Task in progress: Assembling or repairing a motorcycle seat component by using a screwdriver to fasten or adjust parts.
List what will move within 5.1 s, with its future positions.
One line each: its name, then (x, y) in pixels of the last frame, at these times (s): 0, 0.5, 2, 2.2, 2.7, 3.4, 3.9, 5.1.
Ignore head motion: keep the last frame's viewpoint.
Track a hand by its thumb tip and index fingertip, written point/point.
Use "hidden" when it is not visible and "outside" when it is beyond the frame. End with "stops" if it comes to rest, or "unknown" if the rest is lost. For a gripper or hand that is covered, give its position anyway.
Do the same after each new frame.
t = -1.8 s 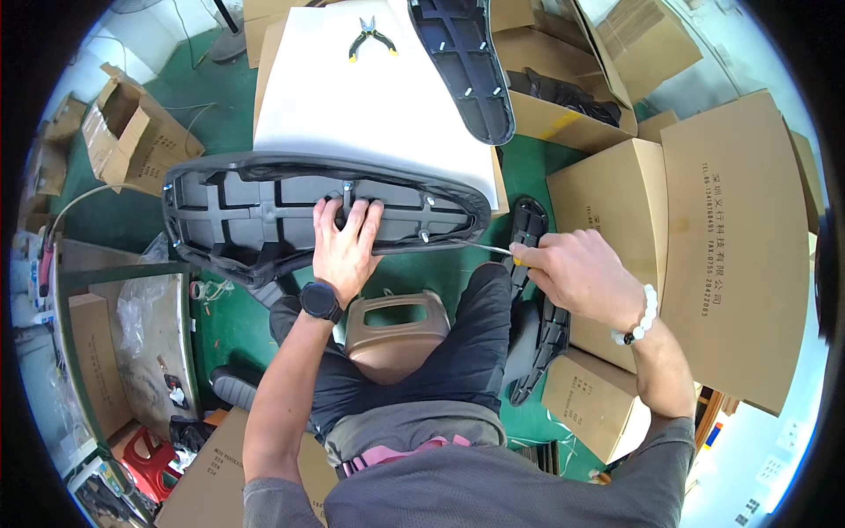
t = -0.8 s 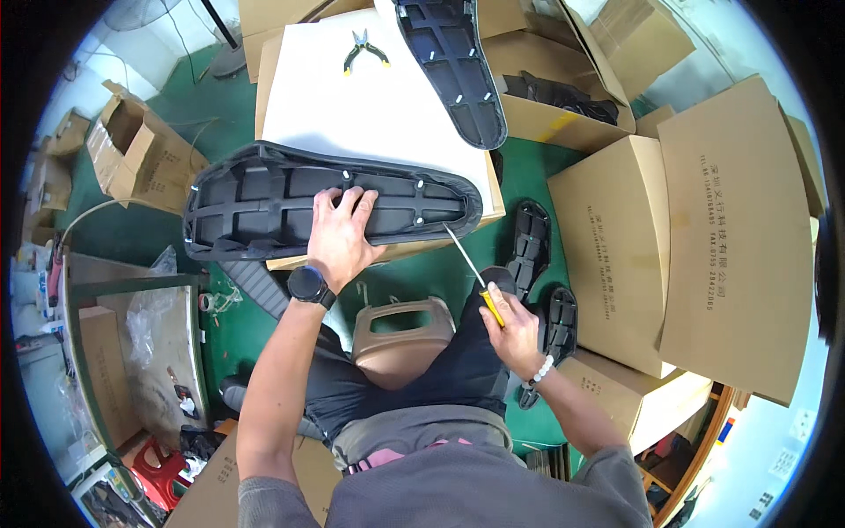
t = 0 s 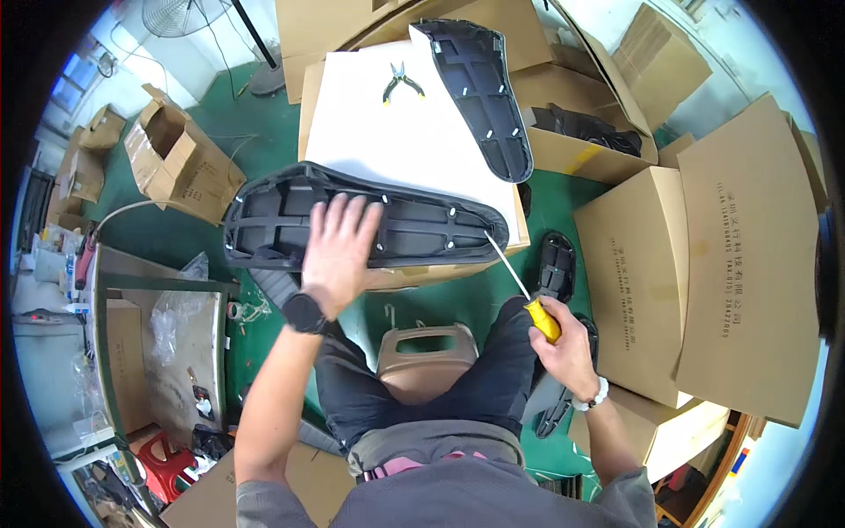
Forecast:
black motorcycle seat with ribbed base: (357, 222) (350, 226) (355, 243) stops
yellow-handled screwdriver: (532, 304) (534, 293) (494, 257) (493, 283) (497, 256) (500, 278) (508, 298) (472, 268)
left hand: (375, 270)/(374, 203) (339, 279)/(337, 239) (406, 270)/(392, 220) (404, 267)/(390, 217) (402, 269)/(389, 217) (403, 266)/(388, 214) stops
right hand: (534, 331)/(542, 299) (538, 316)/(541, 291) (517, 273)/(513, 264) (506, 310)/(501, 284) (521, 271)/(511, 258) (513, 300)/(507, 277) (503, 323)/(515, 299) (463, 295)/(482, 271)

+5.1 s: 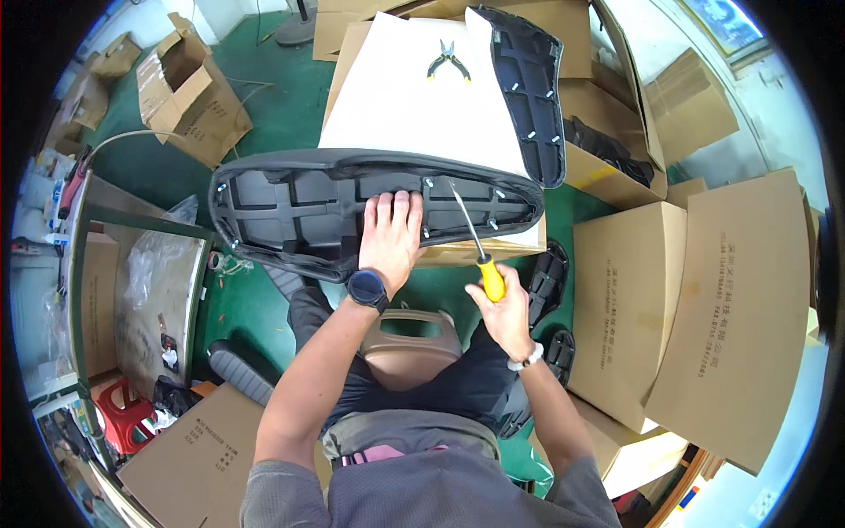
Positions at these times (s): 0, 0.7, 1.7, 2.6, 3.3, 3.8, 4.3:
black motorcycle seat with ribbed base: (367, 209) (351, 189) (365, 171) (369, 181) (360, 195) (358, 204) (359, 196)
yellow-handled screwdriver: (485, 263) (532, 256) (344, 446) (491, 267) (510, 285) (507, 265) (492, 247)
left hand: (419, 247)/(415, 192) (438, 212)/(434, 193) (438, 217)/(425, 167) (421, 228)/(416, 167) (365, 257)/(357, 201) (366, 268)/(360, 208) (365, 256)/(368, 192)
right hand: (470, 288)/(493, 268) (548, 279)/(540, 249) (337, 455)/(316, 435) (482, 294)/(493, 273) (514, 314)/(522, 287) (532, 291)/(519, 267) (516, 268)/(505, 255)

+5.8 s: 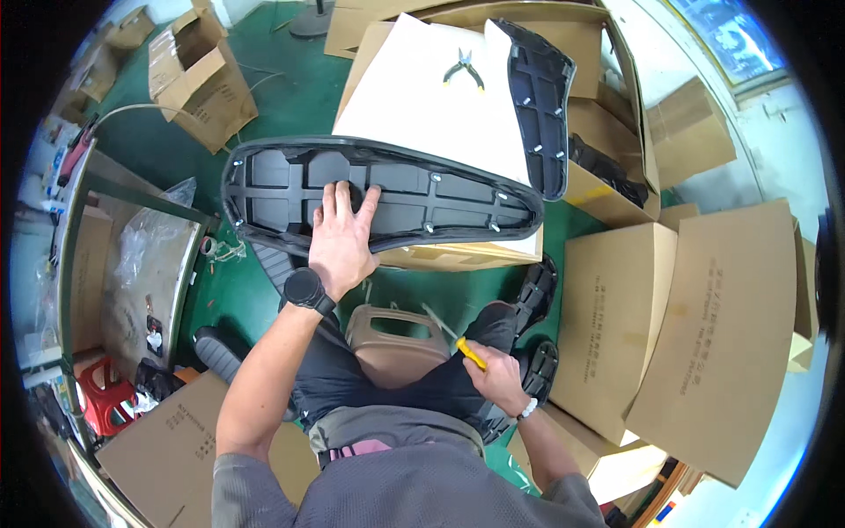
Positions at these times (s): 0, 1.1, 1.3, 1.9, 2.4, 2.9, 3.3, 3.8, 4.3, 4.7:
black motorcycle seat with ribbed base: (372, 195) (366, 198) (364, 201) (365, 194) (363, 196) (367, 191) (366, 189) (393, 190) (411, 193) (404, 195)
yellow-handled screwdriver: (461, 343) (467, 274) (466, 256) (459, 283) (458, 253) (451, 286) (489, 313) (523, 274) (565, 192) (561, 205)
left hand: (364, 251)/(372, 188) (368, 258)/(374, 193) (369, 258)/(375, 196) (363, 241)/(374, 186) (362, 246)/(368, 187) (363, 240)/(366, 179) (369, 243)/(368, 182) (379, 241)/(382, 178) (371, 245)/(378, 177) (371, 245)/(377, 178)
right hand: (471, 358)/(473, 336) (486, 301)/(480, 278) (490, 275)/(477, 255) (470, 313)/(466, 287) (480, 272)/(467, 251) (457, 315)/(456, 289) (476, 335)/(493, 314) (504, 302)/(527, 284) (538, 207)/(571, 211) (537, 226)/(552, 221)

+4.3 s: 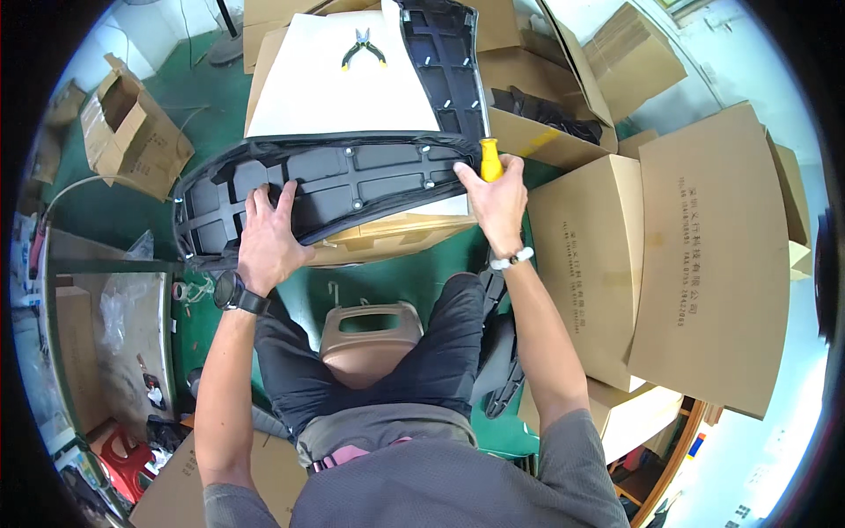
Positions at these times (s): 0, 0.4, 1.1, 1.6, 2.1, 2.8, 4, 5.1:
black motorcycle seat with ribbed base: (323, 187) (320, 192) (305, 192) (294, 190) (318, 185) (319, 187) (319, 189) (338, 201)
yellow-handled screwdriver: (488, 143) (492, 158) (443, 172) (452, 179) (459, 173) (466, 186) (446, 267) (425, 275)
left hand: (301, 250)/(290, 181) (301, 250)/(289, 183) (298, 247)/(285, 182) (308, 249)/(301, 184) (446, 224)/(445, 198) (442, 220)/(445, 211) (276, 251)/(276, 219) (318, 276)/(332, 239)
right hand: (462, 166)/(502, 160) (469, 186)/(486, 176) (450, 198)/(460, 174) (461, 209)/(461, 189) (461, 209)/(462, 187) (456, 213)/(476, 199) (438, 295)/(454, 278) (442, 298)/(432, 269)

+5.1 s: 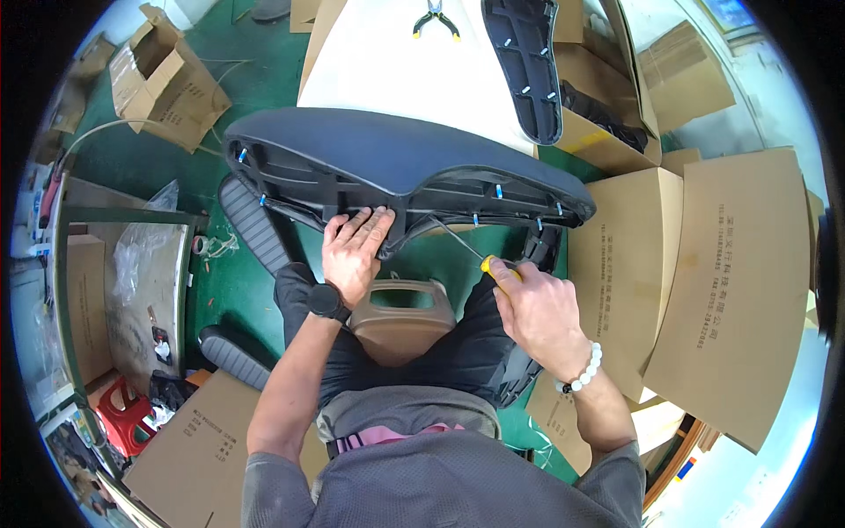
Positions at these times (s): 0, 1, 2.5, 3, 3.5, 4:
black motorcycle seat with ribbed base: (399, 172) (394, 161) (397, 155) (394, 151) (398, 154) (398, 157)
yellow-handled screwdriver: (488, 264) (485, 244) (471, 270) (454, 259) (467, 302) (456, 187)
left hand: (366, 247)/(388, 211) (374, 237)/(390, 198) stops
right hand: (503, 290)/(496, 260) (497, 274)/(492, 243) (476, 298)/(475, 271) (445, 281)/(458, 260) (468, 320)/(482, 299) (431, 213)/(463, 196)

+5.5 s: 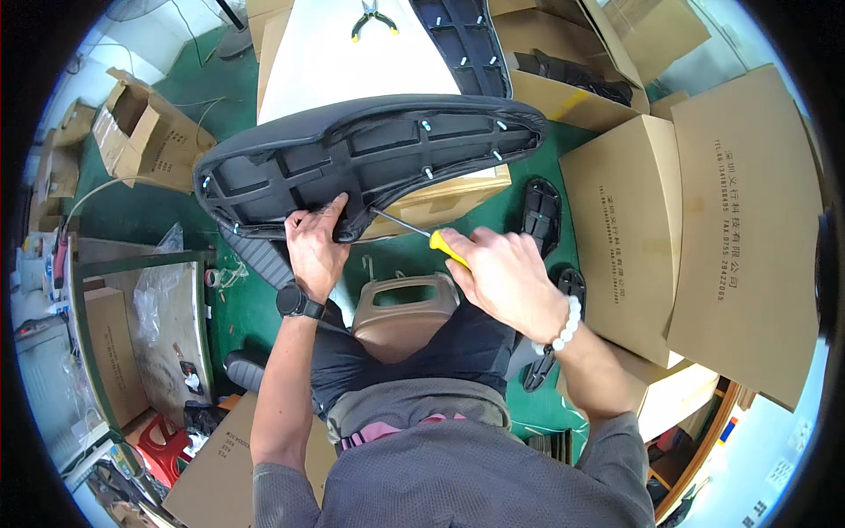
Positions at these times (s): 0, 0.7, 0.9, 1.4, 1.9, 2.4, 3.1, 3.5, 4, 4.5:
yellow-handled screwdriver: (437, 240) (432, 249) (423, 266) (436, 270) (372, 178) (384, 173) (392, 185) (430, 213) (374, 193) (400, 181)
left hand: (340, 234)/(343, 197) (337, 230)/(344, 193) (334, 227)/(342, 193) (339, 223)/(337, 188) (343, 242)/(329, 208) (352, 227)/(339, 200) (364, 207)/(366, 196) (365, 208)/(355, 180) (341, 225)/(337, 211) (339, 214)/(338, 212)
right hand: (459, 265)/(455, 240) (447, 275)/(447, 248) (430, 291)/(434, 258) (426, 293)/(441, 275) (372, 210)/(389, 180) (375, 201)/(382, 184) (375, 202)/(388, 190) (406, 228)/(421, 226) (370, 215)/(373, 193) (371, 210)/(377, 198)

